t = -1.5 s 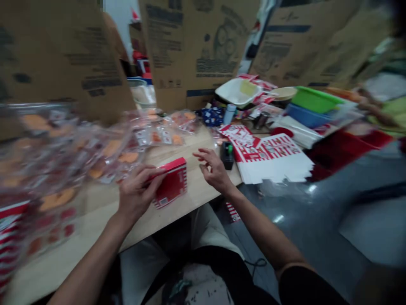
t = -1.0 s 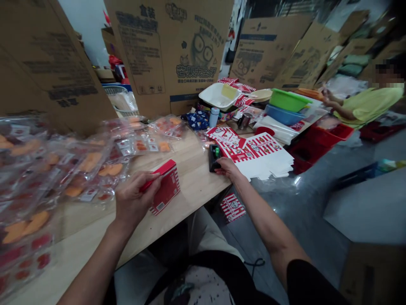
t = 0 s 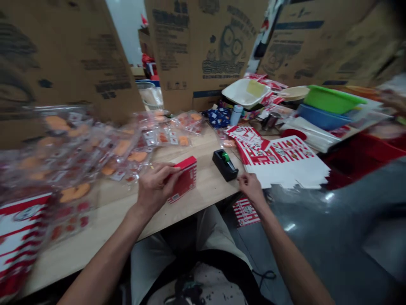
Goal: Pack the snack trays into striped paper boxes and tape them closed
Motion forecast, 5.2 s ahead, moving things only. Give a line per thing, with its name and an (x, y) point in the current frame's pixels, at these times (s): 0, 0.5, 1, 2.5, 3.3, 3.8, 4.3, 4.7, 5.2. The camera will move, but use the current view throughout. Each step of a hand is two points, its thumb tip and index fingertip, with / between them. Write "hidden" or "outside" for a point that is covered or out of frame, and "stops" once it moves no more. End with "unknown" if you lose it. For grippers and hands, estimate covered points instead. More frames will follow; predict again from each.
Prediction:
red and white striped paper box: (183, 179) (176, 180) (179, 180) (164, 193) (168, 194) hidden hidden hidden hidden
red and white striped paper box: (19, 237) (19, 237) (19, 237) (19, 237) (19, 237) (19, 237) (19, 237) outside hidden
left hand: (178, 173)/(179, 173) (172, 178)/(168, 163) (173, 175)/(179, 172) (167, 201)/(161, 187) (185, 209)/(164, 185) outside outside (40, 250)/(20, 251) outside
right hand: (236, 178)/(237, 181) (177, 174)/(182, 153) (178, 176)/(183, 154) (166, 191)/(160, 184) unknown

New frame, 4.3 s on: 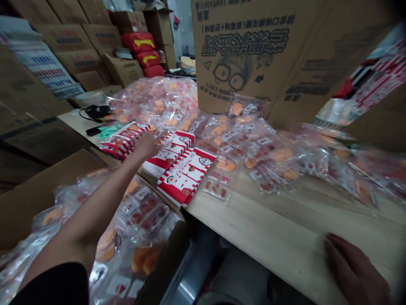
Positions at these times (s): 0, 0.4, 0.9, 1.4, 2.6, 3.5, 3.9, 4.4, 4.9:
red and white striped paper box: (187, 175) (190, 173) (204, 164) (357, 265) outside (371, 232) (361, 290) outside outside
left hand: (167, 146)/(155, 138) (205, 183)/(197, 173) (201, 157)/(197, 150) (313, 223)/(316, 213) (380, 273)/(366, 262) (327, 232)/(319, 232) (320, 248)/(301, 225) (314, 239)/(297, 213) (316, 240)/(302, 224)
right hand: (333, 250)/(327, 240) (329, 250)/(321, 237) (343, 253)/(326, 237) (369, 257)/(354, 250) outside outside/(363, 231) (378, 254)/(378, 231) (372, 265)/(359, 264) (365, 271)/(357, 262)

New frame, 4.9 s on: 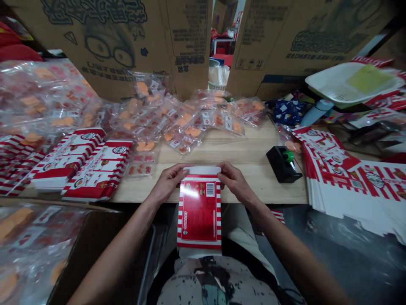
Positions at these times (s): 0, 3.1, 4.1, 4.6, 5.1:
red and white striped paper box: (200, 211) (224, 207) (206, 171) (208, 170) (222, 165)
left hand: (190, 172)/(191, 167) (227, 174)/(219, 169) (211, 187)/(213, 168) (211, 188)/(212, 172) (216, 166)/(218, 161)
right hand: (217, 175)/(217, 172) (235, 179)/(234, 175) (219, 176)/(215, 174) (214, 172)/(212, 178) (231, 164)/(227, 164)

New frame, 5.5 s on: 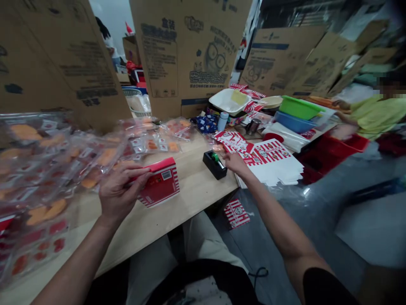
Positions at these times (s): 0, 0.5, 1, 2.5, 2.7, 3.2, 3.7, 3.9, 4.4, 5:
red and white striped paper box: (159, 183) (161, 180) (162, 182) (151, 181) (151, 163) (163, 194) (148, 197) (151, 199) (140, 207) (140, 207)
clear wrapped snack tray: (161, 145) (161, 145) (161, 145) (161, 145) (161, 145) (161, 145) (161, 145) (161, 145) (152, 147) (169, 195)
left hand: (146, 175)/(147, 172) (152, 174)/(153, 171) (154, 177)/(155, 174) (141, 174)/(142, 165) (117, 188)/(117, 173) (161, 210)/(155, 196) (156, 216)/(148, 188) (158, 213)/(153, 188) (145, 225)/(144, 196) (154, 183)/(155, 179)

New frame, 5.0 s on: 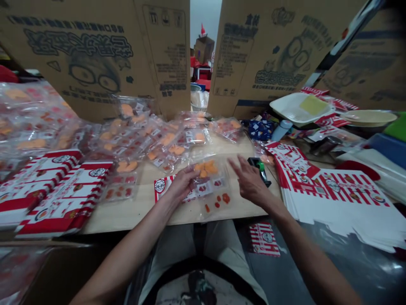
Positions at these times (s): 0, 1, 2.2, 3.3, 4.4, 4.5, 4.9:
red and white striped paper box: (181, 187) (184, 185) (183, 183) (186, 190) (191, 184) (190, 182) (179, 178)
clear wrapped snack tray: (213, 186) (249, 178) (232, 176) (213, 190) (185, 185) (187, 183) hidden
left hand: (203, 171)/(204, 167) (198, 200)/(200, 164) (190, 207)/(187, 154) (179, 199)/(174, 173) (177, 196)/(171, 176) (181, 201)/(178, 175) (176, 183)/(176, 175)
right hand: (236, 181)/(226, 162) (239, 188)/(238, 164) (231, 200)/(216, 169) (239, 189)/(238, 184) (212, 181)/(204, 177) (207, 180)/(197, 176) (193, 174)/(176, 166)

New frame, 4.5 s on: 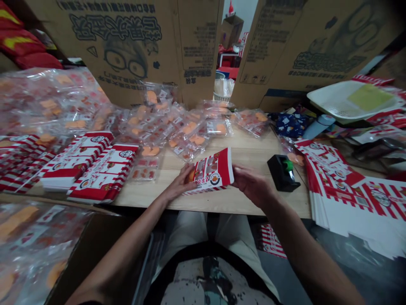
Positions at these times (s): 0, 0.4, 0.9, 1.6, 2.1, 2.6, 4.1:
red and white striped paper box: (209, 173) (199, 167) (198, 185) (204, 170) (213, 170) (211, 168) (209, 175)
left hand: (200, 189)/(196, 165) (198, 172)/(197, 164) (200, 177)/(198, 165) (192, 158)/(194, 160) (192, 158)/(191, 158) (197, 162)/(194, 157) (200, 175)/(207, 166)
right hand: (231, 172)/(220, 166) (219, 164)/(202, 154) (212, 172)/(199, 164) (225, 171)/(211, 160) (231, 172)/(234, 159) (231, 170)/(223, 166) (233, 175)/(225, 170)

